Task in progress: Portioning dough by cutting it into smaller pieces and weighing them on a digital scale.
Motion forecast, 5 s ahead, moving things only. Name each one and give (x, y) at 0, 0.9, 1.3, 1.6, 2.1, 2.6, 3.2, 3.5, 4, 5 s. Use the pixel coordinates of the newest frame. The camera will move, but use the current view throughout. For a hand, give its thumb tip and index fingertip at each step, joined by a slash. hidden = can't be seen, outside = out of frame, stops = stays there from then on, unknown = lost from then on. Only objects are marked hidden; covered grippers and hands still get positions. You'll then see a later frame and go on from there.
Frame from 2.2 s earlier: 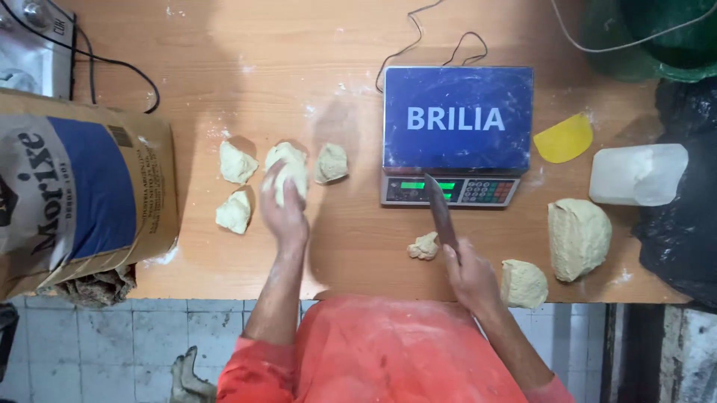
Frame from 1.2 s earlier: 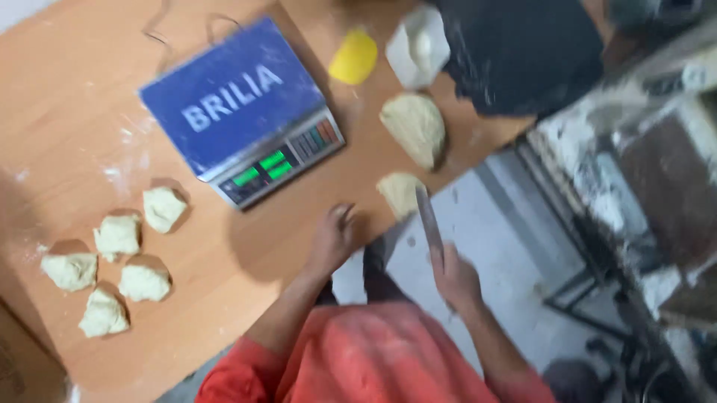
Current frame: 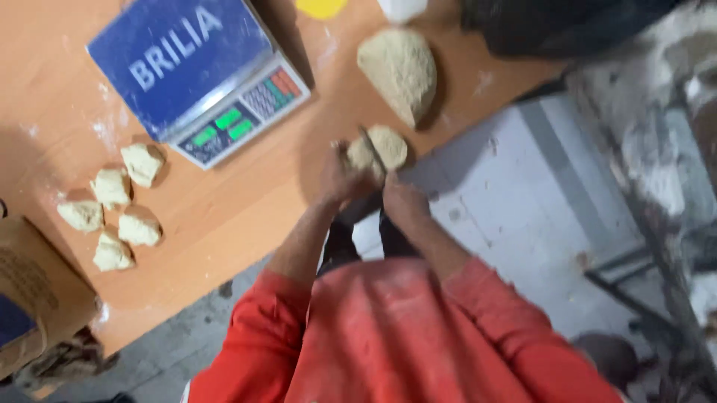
kitchen knife: (375, 154) (428, 218) (380, 199) (351, 181) (262, 91) (218, 76) (314, 146) (324, 191) (325, 194) (290, 196)
oval dough portion: (360, 154) (178, 51) (155, 57) (155, 57) (155, 57) (153, 50) (171, 57) stops
tiny dough scrap: hidden hidden hidden hidden hidden hidden (260, 210) (268, 199) (268, 188) (250, 187)
left hand: (365, 171)/(348, 148) (195, 67)/(164, 33) (274, 199)/(276, 191) (271, 203)/(277, 196) (196, 92)/(167, 70) (196, 87)/(177, 67) (276, 217)/(272, 206) (279, 203)/(270, 181) (282, 194)/(274, 181) (258, 204)/(252, 200)
right hand: (393, 189)/(395, 173) (425, 240)/(432, 248) (383, 223)/(394, 225) (357, 208)/(371, 208) (280, 123)/(298, 120) (250, 99)/(253, 84) (325, 176)/(338, 171) (336, 213)/(346, 207) (334, 218)/(347, 210) (309, 214)/(320, 209)

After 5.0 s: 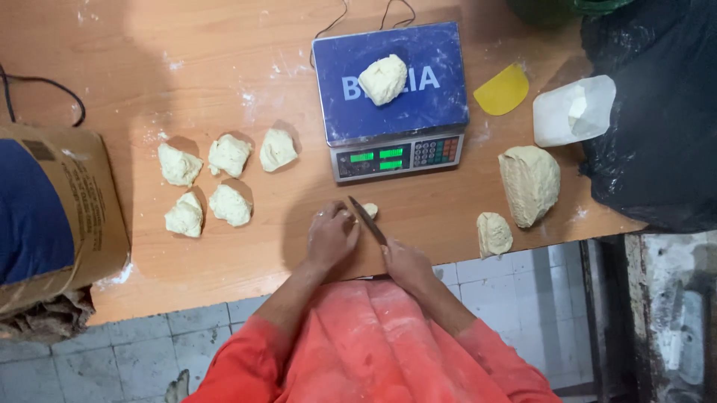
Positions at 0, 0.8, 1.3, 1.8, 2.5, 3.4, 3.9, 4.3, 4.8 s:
kitchen knife: (371, 225) (435, 228) (415, 213) (415, 198) (366, 220) (422, 212) (423, 173) (430, 136) (383, 192)
oval dough portion: (382, 79) (382, 79) (382, 79) (382, 79) (382, 79) (382, 79) (382, 79) (382, 79) (310, 140)
left hand: (355, 224)/(351, 218) (348, 154)/(345, 157) (362, 221)/(350, 235) (353, 225)/(347, 213) (368, 235)/(360, 228) (304, 157)/(303, 161) (261, 202)/(267, 204) (310, 170)/(310, 162) (265, 124)/(297, 112)
right hand: (385, 249)/(392, 248) (435, 253)/(442, 253) (415, 238)/(421, 240) (414, 227)/(420, 234) (381, 247)/(388, 248) (422, 236)/(429, 241) (412, 197)/(413, 204) (422, 154)/(425, 165) (394, 219)/(399, 215)

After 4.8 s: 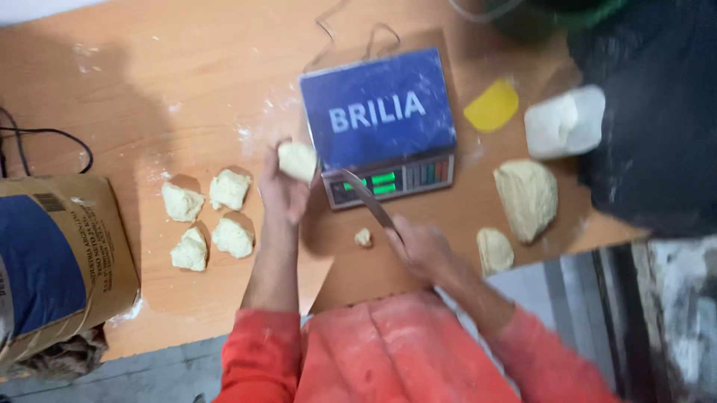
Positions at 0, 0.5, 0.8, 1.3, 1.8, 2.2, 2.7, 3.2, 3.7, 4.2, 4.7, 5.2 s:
kitchen knife: (374, 206) (409, 246) (490, 256) (515, 255) (540, 254) (478, 274) (437, 262) (389, 237) (457, 254) (525, 229) (528, 191) (501, 175)
wedge-shaped dough chunk: (494, 250) (494, 250) (494, 250) (450, 235) (383, 108) (395, 122) stops
oval dough portion: (297, 161) (269, 215) (278, 221) stops
tiny dough scrap: (363, 237) (363, 237) (363, 237) (363, 237) (363, 237) (363, 237) (372, 241) (362, 228) (378, 122) hidden hidden hidden
large dough lump: (527, 198) (527, 198) (527, 198) (527, 198) (527, 198) (527, 198) (527, 198) (527, 198) (527, 198) (527, 198) (538, 193) (528, 182)
left hand: (252, 149)/(283, 133) (282, 219)/(262, 198) (387, 250)/(385, 232) (421, 210)/(445, 218) (362, 124)/(338, 91) (390, 244)/(395, 246) (374, 244)/(374, 238) (360, 237)/(355, 227) (387, 139)/(388, 122) (484, 249)/(484, 229) (524, 197)/(520, 175) (506, 195)/(500, 174)
right hand: (387, 233)/(393, 228) (412, 270)/(420, 276) (480, 277)/(482, 285) (450, 293)/(457, 288) (542, 281)/(545, 283) (489, 300)/(490, 299) (448, 287)/(453, 283) (401, 264)/(410, 263) (462, 282)/(466, 283) (533, 257)/(533, 254) (540, 225)/(544, 218) (508, 203)/(513, 199)

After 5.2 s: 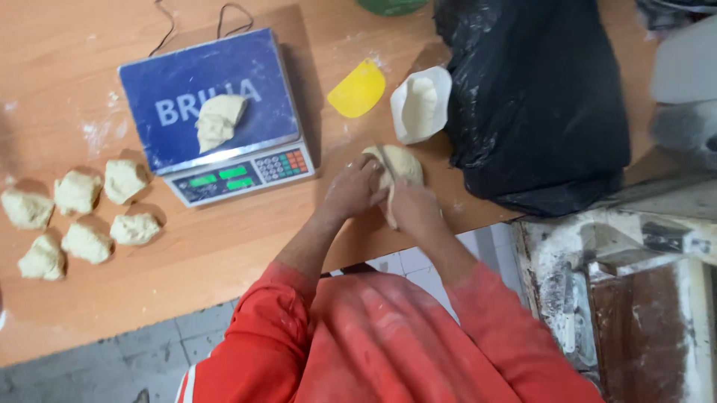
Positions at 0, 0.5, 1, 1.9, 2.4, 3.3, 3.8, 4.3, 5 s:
kitchen knife: (388, 168) (398, 188) (408, 219) (431, 263) (426, 210) (380, 245) (267, 158) (239, 159) (311, 208)
large dough lump: (397, 177) (390, 184) (395, 187) (401, 184) (411, 186) stops
long dough slice: hidden hidden (381, 192) (385, 196) (391, 211) (320, 220) stops
left hand: (385, 190)/(380, 167) (380, 196)/(371, 166) (381, 198)/(367, 169) (370, 177)/(363, 138) (384, 200)/(376, 190) (266, 207)/(262, 192) (232, 141)/(230, 130) (204, 156)/(202, 147) (291, 220)/(294, 215)
right hand: (394, 197)/(401, 193) (416, 222)/(420, 220) (434, 268)/(439, 262) (450, 293)/(451, 283) (425, 240)/(436, 240) (411, 258)/(397, 239) (283, 190)/(294, 175) (265, 182)/(273, 177) (309, 240)/(318, 231)

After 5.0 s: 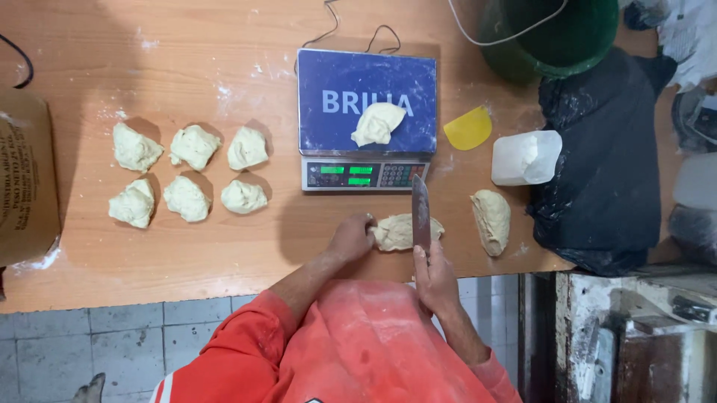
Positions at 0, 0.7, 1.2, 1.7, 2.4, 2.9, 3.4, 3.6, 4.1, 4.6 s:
kitchen knife: (421, 219) (400, 199) (370, 158) (405, 147) (415, 221) (412, 152) (418, 182) (428, 203) (377, 245) (406, 243)
wedge-shaped dough chunk: (379, 123) (379, 123) (379, 123) (379, 123) (379, 123) (379, 123) (335, 201) (320, 232) (162, 244) (135, 256)
left hand: (370, 227)/(372, 223) (374, 217)/(371, 214) (352, 145)/(347, 136) (335, 173)/(331, 162) (382, 248)/(377, 220) (348, 136)/(341, 129) (323, 181)/(324, 174) (335, 246)/(327, 217) (161, 242)/(141, 228) (334, 253)/(329, 231)
right hand: (418, 247)/(420, 241) (406, 224)/(410, 225) (385, 189)/(392, 188) (402, 179)/(407, 175) (416, 250)/(419, 249) (414, 175)/(415, 174) (421, 213)/(420, 207) (428, 223)/(426, 224) (375, 272)/(376, 272) (403, 269)/(410, 270)

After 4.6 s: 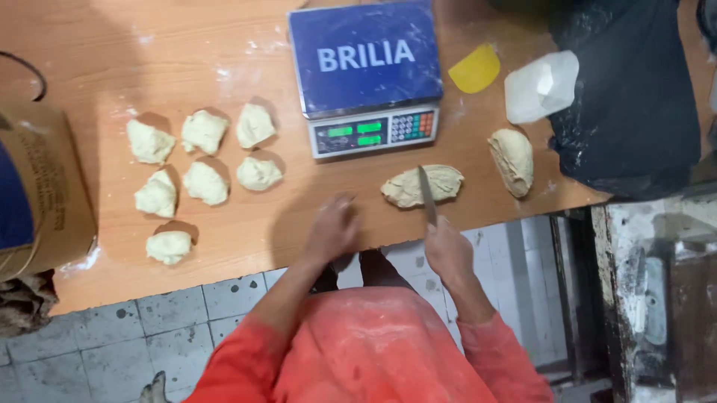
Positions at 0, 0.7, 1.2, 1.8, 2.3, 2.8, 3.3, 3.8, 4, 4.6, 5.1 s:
kitchen knife: (429, 199) (406, 194) (456, 224) (466, 218) (448, 201) (425, 205) (430, 231) (474, 223) (485, 223) (476, 212) (475, 213)
triangular dough piece: hidden (393, 187) (362, 114) (366, 74) stops
thin dough strip: hidden hidden hidden hidden hidden (406, 183) (394, 181) (374, 65) (396, 78) stops
left hand: (357, 219)/(349, 197) (401, 196)/(389, 169) (371, 117)/(362, 96) (418, 188)/(411, 168) (405, 188)/(399, 182) (403, 184)/(398, 177) (382, 176)/(377, 171) (377, 88)/(356, 36) (369, 92)/(331, 47) (380, 234)/(382, 226) (393, 158)/(394, 154)
right hand: (430, 225)/(438, 227) (422, 230)/(422, 213) (463, 249)/(468, 250) (475, 246)/(478, 245) (456, 227)/(460, 224) (437, 238)/(439, 228) (431, 267)/(447, 264) (473, 253)/(478, 253) (483, 249)/(488, 250) (477, 237)/(482, 238) (474, 242)/(480, 242)

